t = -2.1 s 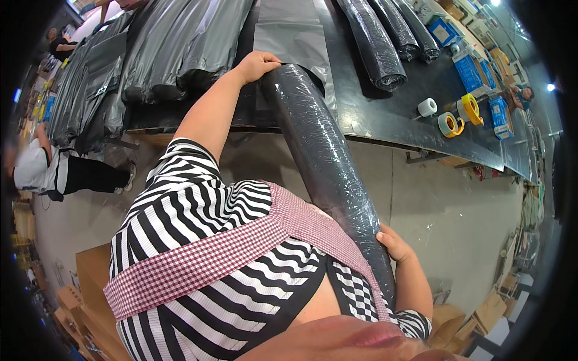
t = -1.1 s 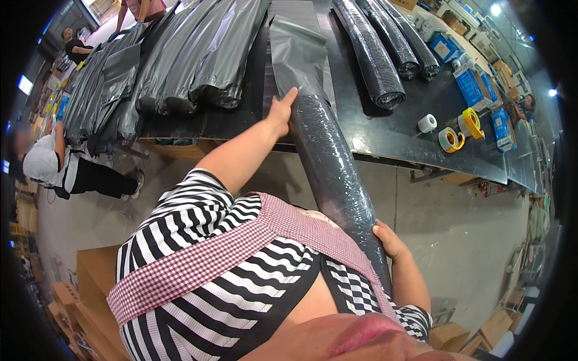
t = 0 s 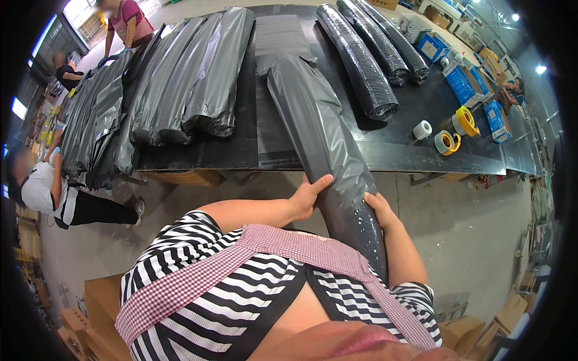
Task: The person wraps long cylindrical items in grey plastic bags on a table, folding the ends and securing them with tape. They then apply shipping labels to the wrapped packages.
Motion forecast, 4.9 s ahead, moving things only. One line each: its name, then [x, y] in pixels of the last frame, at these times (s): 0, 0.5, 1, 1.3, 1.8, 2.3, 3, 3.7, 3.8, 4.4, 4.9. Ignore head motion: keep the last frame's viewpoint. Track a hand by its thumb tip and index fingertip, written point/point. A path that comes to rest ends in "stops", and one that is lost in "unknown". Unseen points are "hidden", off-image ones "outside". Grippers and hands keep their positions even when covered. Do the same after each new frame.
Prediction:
black shrink-wrapped roll: [348, 203] [286, 142] [295, 141] [290, 149] [289, 172] [292, 180] hidden hidden hidden hidden hidden
grey plastic mailing bag: [314, 122] [289, 67] [293, 65] [288, 71] [284, 84] [284, 84] [284, 107] [277, 83] [276, 82] [285, 121] [284, 126]
left hand: [328, 171]/[326, 164] [283, 108]/[265, 102] [279, 100]/[274, 97] [264, 116]/[262, 112] [261, 144]/[258, 140] [261, 159]/[257, 155] [261, 207]/[255, 203] [256, 152]/[250, 148] [262, 156]/[250, 145] [277, 182]/[274, 178] [321, 180]/[320, 174]
right hand: [365, 194]/[358, 194] [302, 135]/[307, 125] [317, 122]/[319, 125] [312, 128]/[315, 130] [316, 152]/[317, 154] [317, 160]/[326, 163] [316, 209]/[315, 209] [316, 162]/[316, 166] [313, 166]/[314, 170] [324, 176]/[323, 180] [324, 177]/[318, 179]

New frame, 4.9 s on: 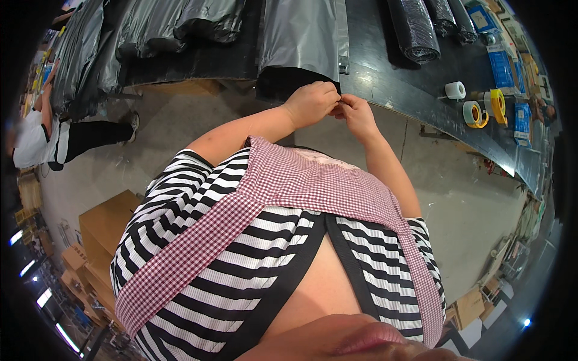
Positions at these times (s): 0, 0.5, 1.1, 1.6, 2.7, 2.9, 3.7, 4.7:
grey plastic mailing bag: [300, 38] [302, 33] [301, 11] outside outside [295, 1] [290, 5] outside
left hand: [334, 106]/[335, 100] [226, 159]/[226, 158] [270, 78]/[278, 77] [276, 54]/[286, 46] [243, 28]/[259, 34] [232, 26]/[242, 35] [259, 34]/[259, 46] [258, 34]/[259, 35]
right hand: [338, 103]/[330, 103] [345, 104]/[336, 103] [332, 79]/[328, 75] [331, 56]/[326, 49] [338, 36]/[327, 40] [339, 43]/[331, 47] [320, 46]/[322, 58] [328, 35]/[330, 33]

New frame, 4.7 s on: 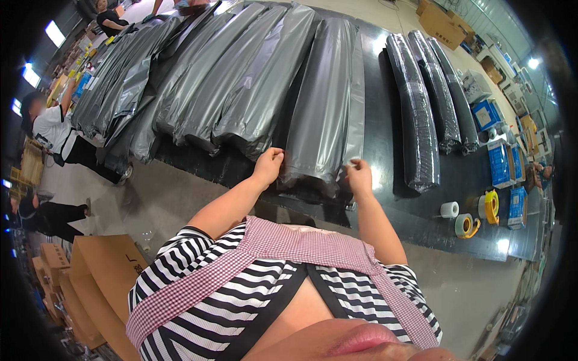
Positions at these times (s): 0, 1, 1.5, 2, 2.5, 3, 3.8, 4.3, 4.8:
grey plastic mailing bag: [321, 104] [259, 63] [211, 52] [210, 65] stops
black shrink-wrapped roll: [415, 108] [415, 108] [415, 108] [415, 108] [415, 108] [417, 114] [405, 216] [399, 238] [402, 247]
grey plastic mailing bag: hidden [331, 84] [331, 84] [327, 108] [353, 134] [348, 128] [345, 131] [344, 144] [341, 157]
left hand: [284, 152]/[285, 152] [228, 120]/[209, 81] [195, 104]/[175, 74] [217, 103]/[213, 79] [319, 190]/[329, 167] [317, 202]/[326, 176] [317, 200]/[325, 175] [320, 211]/[330, 201] [317, 200]/[321, 195]
right hand: [345, 163]/[347, 159] [278, 56]/[281, 60] [305, 163]/[308, 146] [343, 171]/[361, 157] [362, 186]/[376, 175] [417, 162]/[440, 151] [380, 314]/[373, 298] [380, 323]/[367, 311] [405, 299]/[387, 292]

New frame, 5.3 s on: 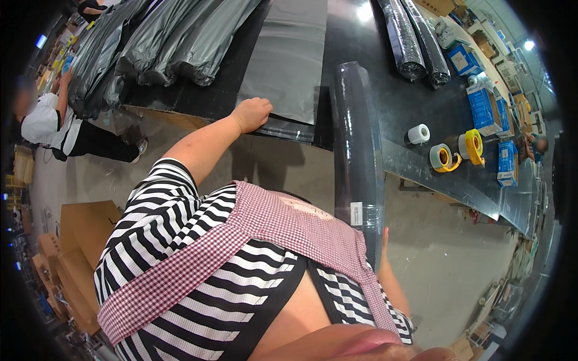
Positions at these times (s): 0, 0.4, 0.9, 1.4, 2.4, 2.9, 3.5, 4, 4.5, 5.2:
black shrink-wrapped roll: [359, 162] [352, 163] [334, 169] [324, 165] [319, 152] [328, 151] [329, 124] [304, 103] [311, 101] [311, 101]
grey plastic mailing bag: [287, 63] [290, 62] [299, 50] [300, 43] [300, 32] [289, 33] [302, 20] [286, 7] [305, 10] [303, 51]
left hand: [269, 114]/[267, 112] [285, 111]/[284, 106] [289, 93]/[294, 91] [287, 73]/[289, 72] [285, 62]/[281, 67] [294, 80]/[292, 100] [318, 37]/[280, 33] [290, 22]/[268, 22] [286, 28]/[284, 31] [276, 25]/[273, 33]
right hand: [389, 228]/[362, 225] [384, 206]/[359, 206] [375, 207]/[351, 210] [365, 204]/[341, 212] [355, 185]/[331, 191] [359, 178]/[334, 181] [352, 116]/[332, 124] [319, 69]/[318, 80] [333, 50]/[334, 53] [343, 47]/[342, 49]

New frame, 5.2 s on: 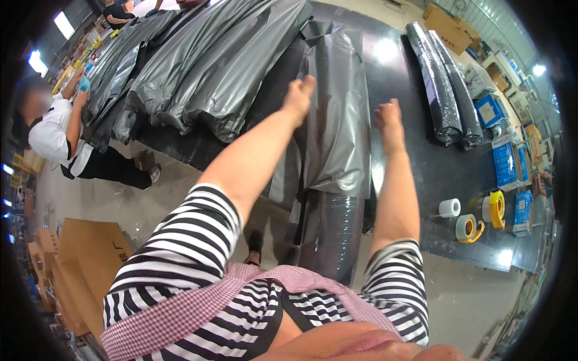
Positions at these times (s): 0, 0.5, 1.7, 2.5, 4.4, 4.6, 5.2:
black shrink-wrapped roll: [332, 230] [329, 257] hidden hidden hidden hidden hidden
grey plastic mailing bag: [339, 113] [344, 126] [336, 133] [321, 140] [312, 166] [315, 162] [317, 138]
left hand: [312, 79]/[306, 86] [341, 210]/[318, 159] [324, 232]/[307, 177] [299, 214]/[279, 177] [336, 234]/[337, 229] [291, 239]/[291, 239] [267, 202]/[279, 204]
right hand: [383, 111]/[379, 110] [359, 204]/[356, 180] [349, 217]/[351, 195] [329, 226]/[346, 205] [341, 235]/[338, 237] [344, 235]/[341, 239] [339, 213]/[332, 208]

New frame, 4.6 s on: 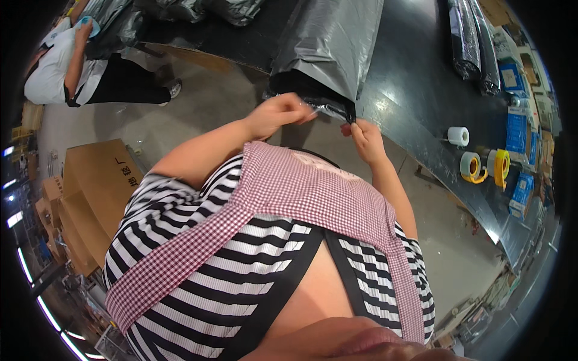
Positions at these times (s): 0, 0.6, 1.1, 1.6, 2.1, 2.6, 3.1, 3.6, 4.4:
grey plastic mailing bag: [330, 47] [334, 27] [335, 9] [330, 17] [325, 15] outside outside outside outside
grey plastic mailing bag: [309, 7] [309, 7] [309, 7] [309, 7] [309, 7] [309, 7] [309, 7] [309, 7] [374, 15]
left hand: [298, 116]/[298, 117] [276, 79]/[289, 80] [291, 33]/[296, 36] [279, 22]/[286, 28] [281, 36]/[282, 41] [301, 11]/[291, 8] [298, 20]/outside outside [336, 54]/[343, 34]
right hand: [352, 125]/[349, 129] [350, 99]/[344, 92] [360, 48]/[352, 51] [352, 59]/[346, 66] [334, 62]/[338, 67] [349, 14]/[360, 23] [325, 5]/[328, 7] outside [378, 83]/[391, 80]

